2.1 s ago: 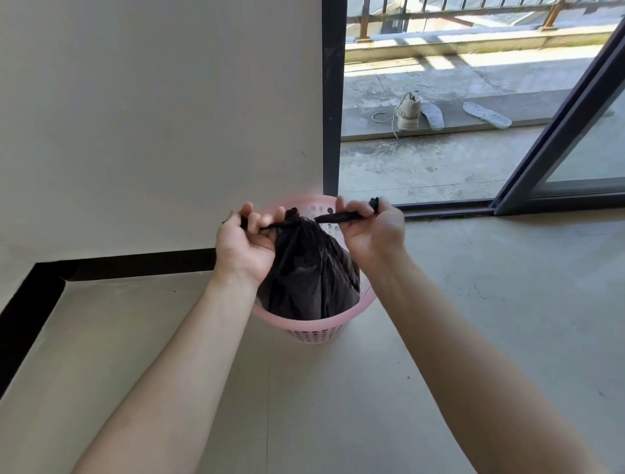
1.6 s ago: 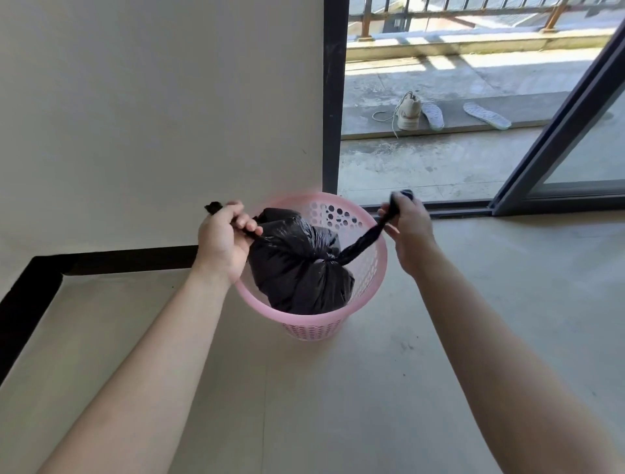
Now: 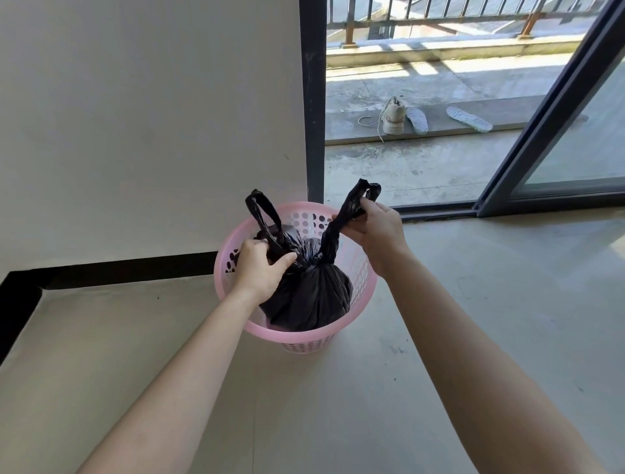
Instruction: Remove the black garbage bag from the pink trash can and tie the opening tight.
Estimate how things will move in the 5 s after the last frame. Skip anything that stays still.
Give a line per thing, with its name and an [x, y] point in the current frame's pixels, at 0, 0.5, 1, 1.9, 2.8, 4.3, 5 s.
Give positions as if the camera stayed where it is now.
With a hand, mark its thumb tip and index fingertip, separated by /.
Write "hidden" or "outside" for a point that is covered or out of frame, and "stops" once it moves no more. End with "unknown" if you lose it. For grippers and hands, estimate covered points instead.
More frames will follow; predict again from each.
filled black garbage bag: [305, 283] [298, 284] [296, 281] [292, 289] [297, 293] [298, 292] [299, 285]
left hand: [293, 254]/[283, 259] [261, 206]/[268, 219] [274, 194]/[288, 186] [286, 236]/[298, 246] [265, 233]/[269, 246] [282, 243]/[286, 236] [286, 246]/[282, 233]
right hand: [359, 201]/[347, 208] [330, 227]/[319, 240] [321, 220]/[315, 239] [293, 257]/[301, 274] [341, 215]/[344, 223] [294, 249]/[298, 264] [307, 261]/[298, 256]

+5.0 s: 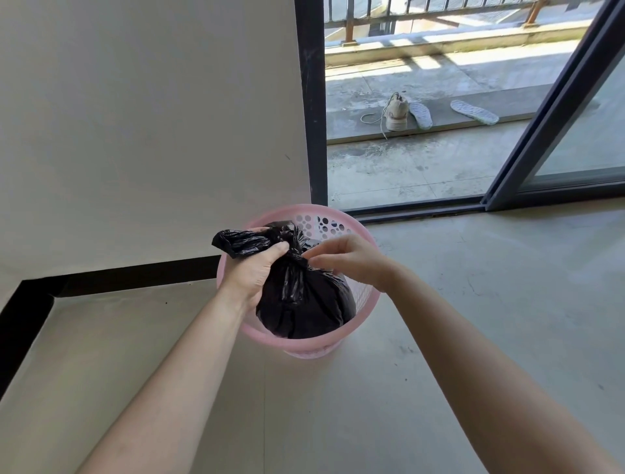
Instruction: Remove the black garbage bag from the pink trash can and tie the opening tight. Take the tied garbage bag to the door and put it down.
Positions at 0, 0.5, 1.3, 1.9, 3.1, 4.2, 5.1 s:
left hand: [290, 247]/[285, 234] [291, 244]/[283, 236] [234, 224]/[245, 236] [271, 253]/[259, 247] unknown
right hand: [312, 262]/[303, 257] [313, 245]/[304, 232] [319, 250]/[324, 252] [306, 242]/[305, 244] unknown

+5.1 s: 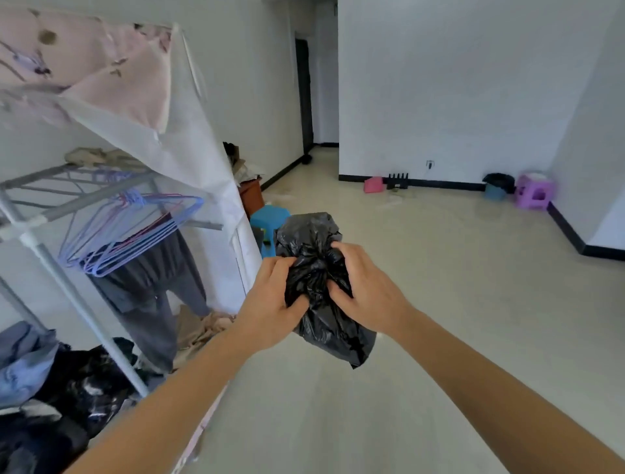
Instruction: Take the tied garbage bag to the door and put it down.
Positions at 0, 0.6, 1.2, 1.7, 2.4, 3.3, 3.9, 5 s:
filled black garbage bag: [319, 285] [316, 187] [320, 150] [315, 139] [308, 126] [308, 121] [303, 118] [304, 159]
left hand: [304, 293]/[300, 261] [303, 163]/[302, 152] [317, 128]/[315, 123] [308, 119]/[309, 117] [305, 109]/[305, 107] [305, 106]/[306, 104] [301, 105]/[301, 103] [303, 140]/[303, 141]
right hand: [330, 280]/[334, 243] [316, 159]/[318, 142] [324, 127]/[325, 116] [315, 118]/[316, 110] [311, 109]/[311, 102] [310, 106]/[310, 101] [305, 104]/[305, 100] [307, 140]/[306, 139]

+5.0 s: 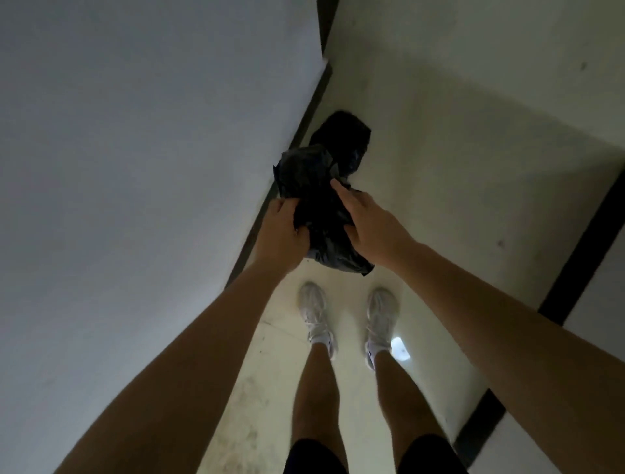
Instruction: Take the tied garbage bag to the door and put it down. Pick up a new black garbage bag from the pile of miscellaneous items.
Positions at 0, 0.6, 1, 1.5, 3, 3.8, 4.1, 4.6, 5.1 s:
filled black garbage bag: [318, 208] [306, 206] [297, 217] [297, 217] hidden hidden hidden hidden hidden
left hand: [297, 228]/[300, 206] [282, 223]/[276, 206] [222, 172]/[194, 135] unknown
right hand: [346, 220]/[336, 175] [312, 213]/[311, 195] [304, 135]/[312, 70] unknown

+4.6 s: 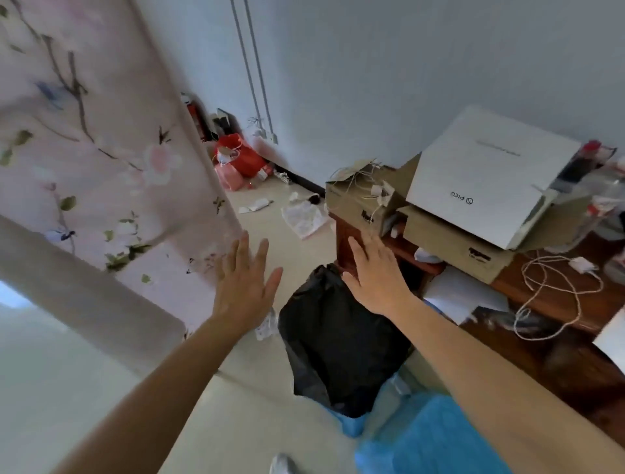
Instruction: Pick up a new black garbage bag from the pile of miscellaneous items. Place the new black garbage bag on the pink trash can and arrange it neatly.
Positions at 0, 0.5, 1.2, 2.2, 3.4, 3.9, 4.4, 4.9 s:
empty black garbage bag: [339, 342] [339, 342] [337, 333] [211, 339] outside outside outside outside
left hand: [279, 264]/[263, 238] [312, 295]/[314, 279] [310, 340]/[314, 331] [155, 322]/[160, 322] outside outside outside outside
right hand: [345, 269]/[355, 235] [354, 303]/[366, 282] [343, 361]/[349, 347] [215, 347]/[261, 315] outside outside outside outside

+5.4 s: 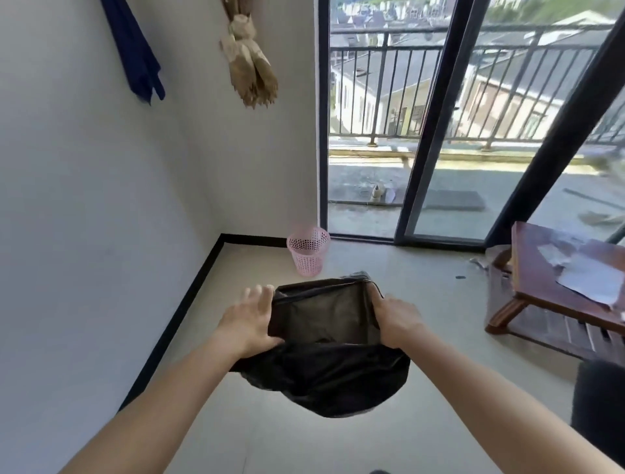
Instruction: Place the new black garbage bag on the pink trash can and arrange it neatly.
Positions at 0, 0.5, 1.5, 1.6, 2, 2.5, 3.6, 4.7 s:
empty black garbage bag: [322, 347] [317, 221] [309, 192] [308, 206] [308, 249] [307, 255] [308, 245] [311, 237]
left hand: [286, 339]/[273, 296] [282, 214]/[284, 201] [293, 194]/[293, 188] [293, 211]/[293, 204] [296, 250]/[300, 246] [297, 249]/[302, 252] [290, 231]/[298, 225] [299, 229]/[290, 230]
right hand: [384, 326]/[368, 281] [355, 209]/[350, 181] [324, 192]/[331, 183] [321, 208]/[327, 198] [313, 251]/[314, 247] [310, 257]/[315, 252] [327, 238]/[331, 235] [324, 241]/[330, 253]

